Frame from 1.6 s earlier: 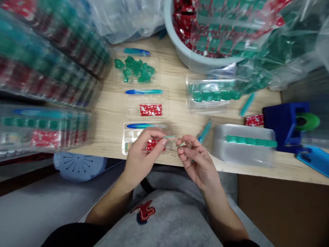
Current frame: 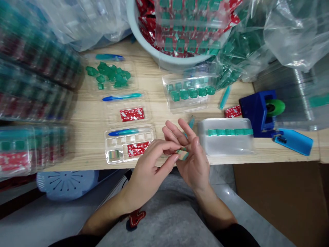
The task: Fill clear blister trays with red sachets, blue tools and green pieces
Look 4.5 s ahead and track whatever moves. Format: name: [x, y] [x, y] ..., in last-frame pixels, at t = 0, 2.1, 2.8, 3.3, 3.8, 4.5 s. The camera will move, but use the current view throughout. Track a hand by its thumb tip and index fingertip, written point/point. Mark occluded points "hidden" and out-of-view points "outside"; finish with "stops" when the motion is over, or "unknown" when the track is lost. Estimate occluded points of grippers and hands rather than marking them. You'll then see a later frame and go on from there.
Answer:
small striped tan and green pieces: [182, 152] hidden [158, 129] [162, 141] [152, 142] [113, 117]
right hand: [194, 134]/[179, 121] outside unknown

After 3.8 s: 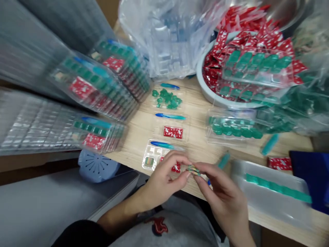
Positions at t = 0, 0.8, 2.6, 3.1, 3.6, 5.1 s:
small striped tan and green pieces: [193, 169] [155, 130] stops
clear blister lid with five green pieces: [272, 192] [272, 192] [272, 192] [272, 192] [263, 190] [284, 210]
left hand: [186, 171]/[191, 165] [153, 130]/[154, 129] unknown
right hand: [195, 176]/[192, 165] [182, 149]/[180, 141] unknown

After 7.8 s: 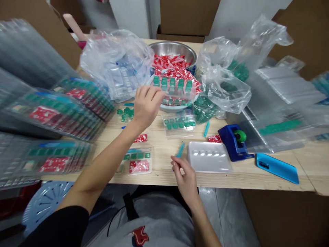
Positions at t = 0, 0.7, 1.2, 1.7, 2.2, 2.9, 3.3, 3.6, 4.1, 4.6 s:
clear blister lid with five green pieces: [173, 88] [175, 154] [172, 158] [196, 141] [184, 94] [183, 77] [158, 105] [128, 121] [133, 130] [136, 130]
left hand: [163, 96]/[164, 96] [145, 166]/[150, 169] [143, 175]/[152, 178] [179, 154]/[179, 160] [173, 101]/[174, 104] [178, 94]/[181, 82] [156, 112]/[164, 97] [118, 124]/[111, 106] [115, 129]/[115, 123] [119, 130]/[120, 125]
right hand: [174, 163]/[169, 159] [159, 134]/[143, 131] [165, 135]/[146, 133] [222, 142]/[213, 135] [201, 87]/[200, 82] [209, 78]/[210, 70] [187, 106]/[189, 94] [146, 127]/[148, 123] [145, 128]/[149, 125] [148, 128]/[149, 126]

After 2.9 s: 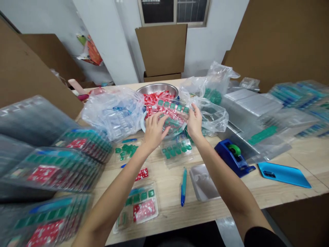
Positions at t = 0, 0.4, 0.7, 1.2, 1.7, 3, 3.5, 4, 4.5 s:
clear blister tray with blue tool and red sachet: [138, 206] [138, 206] [138, 206] [138, 206] [138, 206] [136, 205] [126, 171] [133, 173] [127, 181]
clear blister tray with blue tool and red sachet: [138, 172] [138, 172] [138, 172] [138, 172] [138, 172] [138, 172] [136, 174] [134, 176] [128, 185]
clear blister lid with five green pieces: [138, 199] [138, 199] [138, 199] [138, 199] [138, 199] [136, 199] [125, 169] [132, 169] [127, 177]
clear blister lid with five green pieces: [169, 112] [152, 143] [126, 163] [132, 167] [134, 167] [130, 168] [131, 170] [132, 173] [127, 181]
left hand: [167, 126]/[168, 116] [151, 150]/[155, 138] [118, 170]/[109, 153] [113, 172]/[113, 165] [117, 171]/[117, 165] [117, 217]/[119, 212] [106, 184]/[108, 179] [115, 181]/[117, 175] [106, 189]/[110, 185]
right hand: [189, 109]/[188, 103] [175, 141]/[176, 128] [144, 165]/[145, 159] [143, 164]/[146, 158] [146, 161]/[147, 158] [151, 197]/[151, 193] [142, 170]/[144, 164] [145, 168]/[146, 171] [142, 177]/[146, 182]

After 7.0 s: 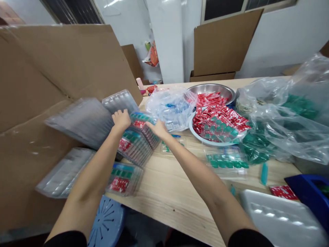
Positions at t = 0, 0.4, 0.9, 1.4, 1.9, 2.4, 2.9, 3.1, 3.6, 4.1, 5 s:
empty clear blister tray: hidden [80, 164] [71, 171] [114, 174] [167, 178] [177, 200] [182, 199] [184, 199] [186, 202] [187, 208] [187, 208]
left hand: [133, 115]/[131, 111] [82, 161]/[78, 157] [68, 176]/[64, 182] unknown
right hand: [146, 123]/[150, 119] [169, 151]/[168, 147] [179, 175]/[176, 173] [173, 185]/[168, 185] [192, 190]/[192, 178] [191, 191]/[183, 181] [191, 193]/[184, 181] [189, 187]/[183, 184] [183, 185]/[181, 186] [189, 175]/[183, 168] [208, 189]/[214, 187]

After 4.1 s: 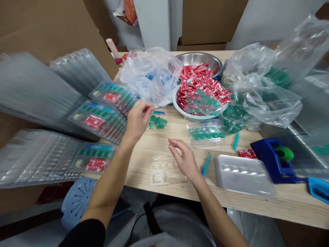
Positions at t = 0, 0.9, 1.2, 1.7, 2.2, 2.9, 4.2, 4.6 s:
empty clear blister tray: hidden [149, 134] [162, 140] [168, 145] stops
empty clear blister tray: hidden [184, 142] [218, 133] [200, 135] hidden hidden hidden hidden
left hand: [152, 109]/[153, 111] [138, 150]/[144, 153] [144, 137]/[144, 141] [154, 142]/[151, 135] [147, 94]/[149, 91] [169, 119]/[166, 116] [187, 142]/[193, 137] [185, 141]/[192, 135]
right hand: [170, 145]/[166, 140] [187, 155]/[193, 154] [223, 155]/[228, 152] [211, 153]/[212, 150] [196, 160]/[194, 148] [237, 140]/[233, 137] [207, 133]/[207, 130] [211, 132]/[206, 124]

